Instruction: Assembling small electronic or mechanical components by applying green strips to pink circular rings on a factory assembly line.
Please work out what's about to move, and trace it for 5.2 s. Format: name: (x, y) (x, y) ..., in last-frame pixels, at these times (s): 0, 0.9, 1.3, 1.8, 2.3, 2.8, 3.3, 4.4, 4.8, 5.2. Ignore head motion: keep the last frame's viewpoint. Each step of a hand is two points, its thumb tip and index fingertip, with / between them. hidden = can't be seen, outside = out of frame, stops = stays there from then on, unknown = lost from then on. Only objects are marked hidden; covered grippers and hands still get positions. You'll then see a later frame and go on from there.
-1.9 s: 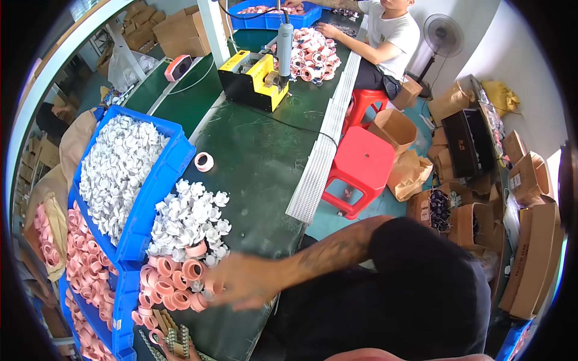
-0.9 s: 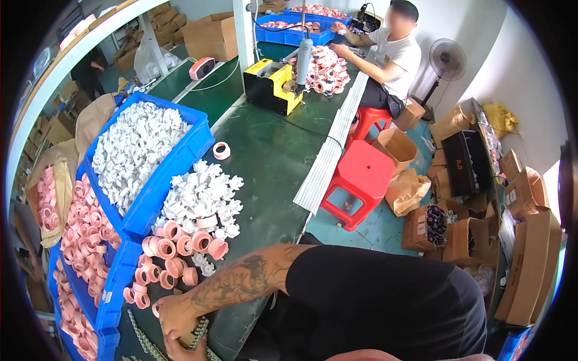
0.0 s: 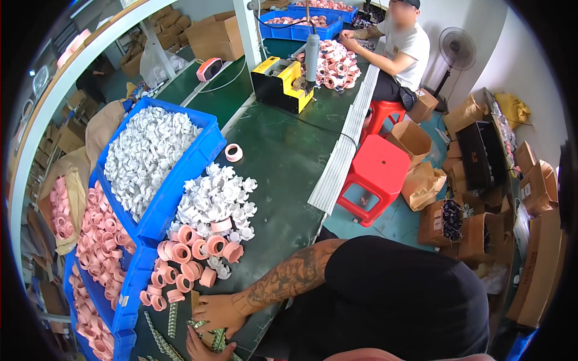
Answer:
bunch of green circuit board strips: (213, 338) (191, 333) (180, 326) (141, 333) (186, 288) (193, 288) (189, 287) (200, 277) (210, 273) (197, 281)
left hand: (232, 345)/(187, 326) (193, 347)/(171, 333) (180, 347)/(159, 333) (145, 323)/(136, 309) (189, 282)/(186, 268) (189, 284)/(182, 267) (192, 284)/(183, 269) (213, 278)/(200, 264) (210, 277)/(208, 264) (206, 276)/(214, 265)
right hand: (232, 337)/(201, 331) (199, 324)/(187, 322) (210, 324)/(188, 319) (251, 276)/(232, 270) (249, 286)/(232, 274) (213, 287)/(205, 277) (223, 293)/(197, 279) (183, 257)/(192, 257) (197, 253)/(197, 250) (131, 104)/(143, 98)

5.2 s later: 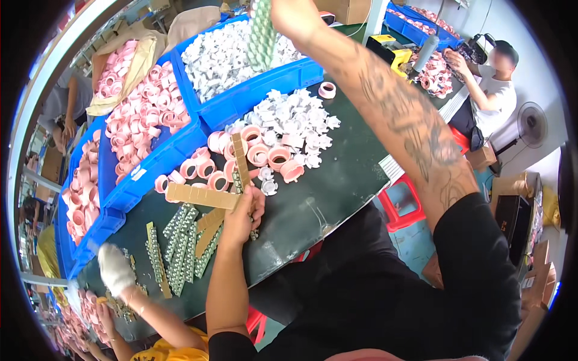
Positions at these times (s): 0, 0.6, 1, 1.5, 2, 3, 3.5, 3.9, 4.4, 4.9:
bunch of green circuit board strips: (238, 180) (243, 166) (257, 156) (208, 191) (225, 173) (255, 241) (282, 239) (279, 249) (311, 269) (297, 246)
left hand: (248, 182)/(258, 177) (253, 187)/(231, 162) (240, 191)/(231, 175) (247, 197)/(249, 198) (248, 205)/(243, 194) (232, 233)/(252, 223) (295, 233)/(293, 232) (290, 237)/(285, 235) (321, 268)/(322, 258) (285, 240)/(302, 230)
right hand: outside (239, 133)/(243, 137) (245, 125)/(255, 119) (209, 209)/(209, 171) (233, 183)/(233, 153) (248, 223)/(241, 217) (259, 229)/(245, 186) (268, 244)/(253, 197) (301, 267)/(290, 240) (292, 235)/(278, 202)

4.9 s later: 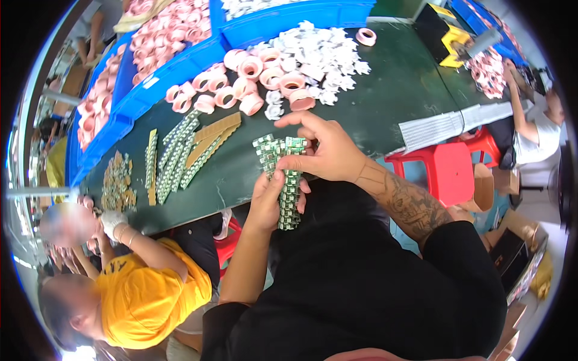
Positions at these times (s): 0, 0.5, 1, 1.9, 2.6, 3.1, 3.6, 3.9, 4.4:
bunch of green circuit board strips: (286, 179) (304, 145) (257, 129) (287, 118) (264, 124) (272, 109) (299, 114) (291, 114) (289, 111)
left hand: (276, 168)/(299, 165) (289, 135)/(309, 142) (243, 121)/(257, 114) (304, 130)/(297, 123) (297, 136)/(286, 119) (296, 109)/(293, 106) (308, 103)/(318, 110) (298, 105)/(310, 106) (289, 97)/(305, 101)
right hand: (284, 165)/(280, 127) (340, 101)/(329, 94) (307, 118)/(305, 102) (288, 136)/(293, 89) (260, 141)/(278, 117) (261, 78)/(277, 68) (302, 65)/(303, 80) (309, 87)/(314, 98) (309, 86)/(318, 98)

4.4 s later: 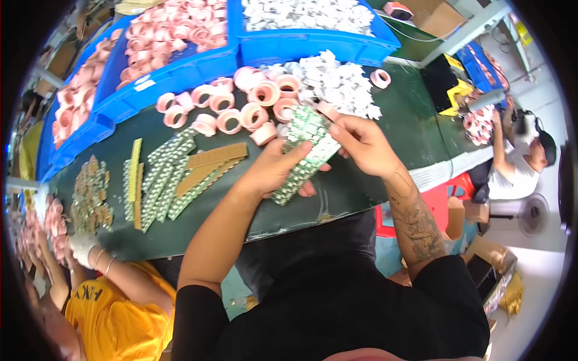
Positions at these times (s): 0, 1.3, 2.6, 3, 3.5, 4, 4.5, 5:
bunch of green circuit board strips: (305, 152) (322, 182) (301, 179) (282, 183) (282, 179) (283, 182) (288, 181) (285, 197)
left hand: (310, 138)/(321, 142) (253, 174)/(241, 170) (313, 184)/(306, 183) (308, 183)/(298, 175) (302, 174)/(296, 167) (309, 178)/(301, 171) (311, 177)/(302, 175) (302, 188)/(300, 188)
right hand: (332, 130)/(337, 143) (345, 151)/(346, 164) (310, 159)/(314, 176) (311, 150)/(308, 171) (317, 150)/(319, 171) (314, 159)/(315, 175) (318, 154)/(316, 172) (310, 159)/(305, 184)

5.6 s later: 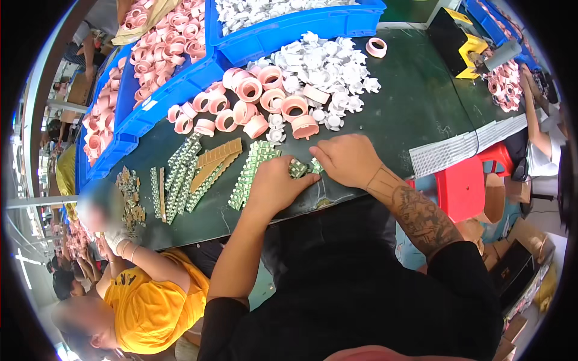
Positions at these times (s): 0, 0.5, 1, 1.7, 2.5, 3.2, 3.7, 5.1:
bunch of green circuit board strips: (298, 169) (291, 173) (285, 180) (268, 178) (273, 180) (275, 173) (273, 175) (288, 178)
left hand: (318, 180)/(295, 177) (309, 180)/(289, 162) (293, 177)/(297, 180) (276, 165)/(279, 148) (276, 163)/(283, 166) (283, 157)/(283, 155) (270, 157)/(280, 171) (289, 171)/(294, 183)
right hand: (315, 154)/(329, 157) (294, 150)/(306, 158) (284, 154)/(297, 170) (309, 151)/(325, 151) (295, 143)/(311, 160) (273, 145)/(287, 158) (287, 146)/(304, 164) (292, 142)/(299, 167)

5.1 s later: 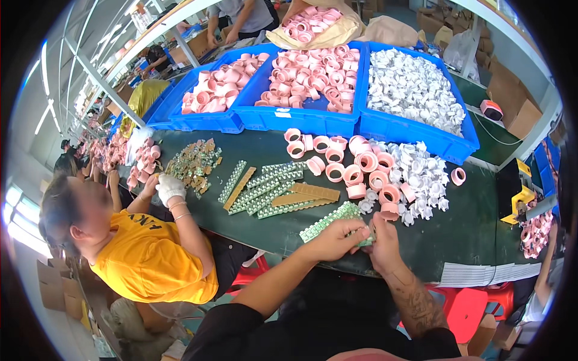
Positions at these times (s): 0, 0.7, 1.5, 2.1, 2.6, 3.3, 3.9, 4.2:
bunch of green circuit board strips: (361, 236) (360, 222) (366, 223) (364, 218) (368, 220) (366, 229) (370, 237) (371, 233)
left hand: (368, 232)/(363, 243) (372, 221)/(365, 223) (371, 217)/(366, 226) (370, 214)/(369, 207) (372, 220)/(368, 207) (370, 213)/(369, 226) (375, 222)/(369, 236) (375, 219)/(371, 232)
right hand: (378, 213)/(372, 234) (392, 213)/(398, 219) (376, 206)/(370, 219) (389, 224)/(397, 230) (386, 203)/(378, 205) (406, 211)/(388, 216) (382, 212)/(369, 222) (381, 210)/(369, 217)

